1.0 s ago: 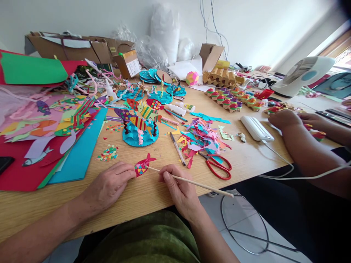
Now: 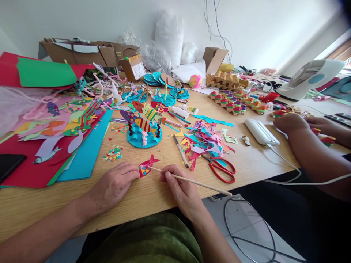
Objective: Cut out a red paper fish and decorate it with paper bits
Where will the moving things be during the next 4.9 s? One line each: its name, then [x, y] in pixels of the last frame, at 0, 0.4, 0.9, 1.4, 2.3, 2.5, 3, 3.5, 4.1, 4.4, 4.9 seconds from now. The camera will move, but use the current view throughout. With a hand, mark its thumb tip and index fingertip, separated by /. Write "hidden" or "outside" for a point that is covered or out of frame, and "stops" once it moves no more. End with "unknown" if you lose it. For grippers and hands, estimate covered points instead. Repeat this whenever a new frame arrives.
long wooden skewer: [190, 180] [201, 183] [205, 191] [204, 189] [200, 187] [200, 187] [199, 187] [201, 187] [200, 187] [195, 182] [193, 181]
left hand: [132, 175]/[142, 178] [125, 166]/[131, 170] [108, 144]/[111, 145] [121, 162]/[126, 163] [126, 161]/[124, 167] [127, 161]/[124, 166] [147, 166]/[146, 170] [147, 164]/[148, 170] [147, 165]/[149, 170] [137, 176]/[144, 178] [135, 176]/[146, 177]
right hand: [166, 173]/[161, 179] [177, 171]/[170, 175] [175, 176]/[168, 179] [174, 175]/[168, 180] [173, 175]/[167, 179] [173, 175]/[167, 179] [172, 175]/[166, 180] [174, 174]/[168, 179] [174, 175]/[168, 182] [167, 173]/[163, 182] [164, 172]/[163, 184]

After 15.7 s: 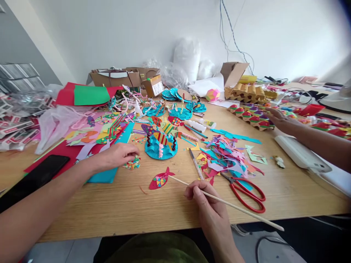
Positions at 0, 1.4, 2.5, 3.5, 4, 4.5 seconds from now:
left hand: [135, 157]/[138, 159] [134, 161]/[136, 165] [137, 158]/[133, 160] [161, 176]/[158, 178] stops

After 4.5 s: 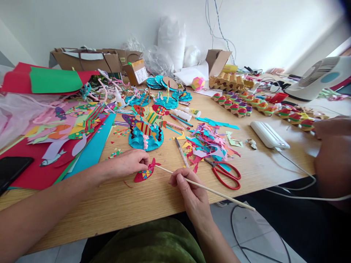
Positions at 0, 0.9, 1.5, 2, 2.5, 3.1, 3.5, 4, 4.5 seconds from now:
long wooden skewer: [205, 187] [203, 187] [196, 186] [187, 184] stops
left hand: [147, 167]/[144, 169] [147, 167]/[146, 169] [139, 171]/[138, 177] [138, 176]/[141, 180] [137, 176]/[143, 177] stops
right hand: [177, 174]/[173, 181] [176, 175]/[171, 182] [169, 175]/[165, 183] [163, 174]/[159, 183] stops

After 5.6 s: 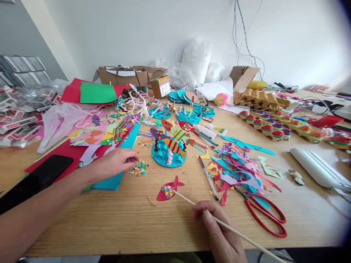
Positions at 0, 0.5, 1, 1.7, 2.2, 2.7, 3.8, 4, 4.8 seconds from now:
long wooden skewer: [228, 227] [217, 220] [222, 223] [230, 227] [238, 231] [232, 229] [247, 236] [249, 237] [234, 227]
left hand: [137, 162]/[138, 164] [138, 157]/[140, 159] [138, 158]/[138, 161] [139, 158]/[135, 160] [142, 157]/[139, 157] [148, 162]/[144, 162] [179, 188]/[175, 187] [177, 186]/[172, 185] [135, 158]/[132, 163]

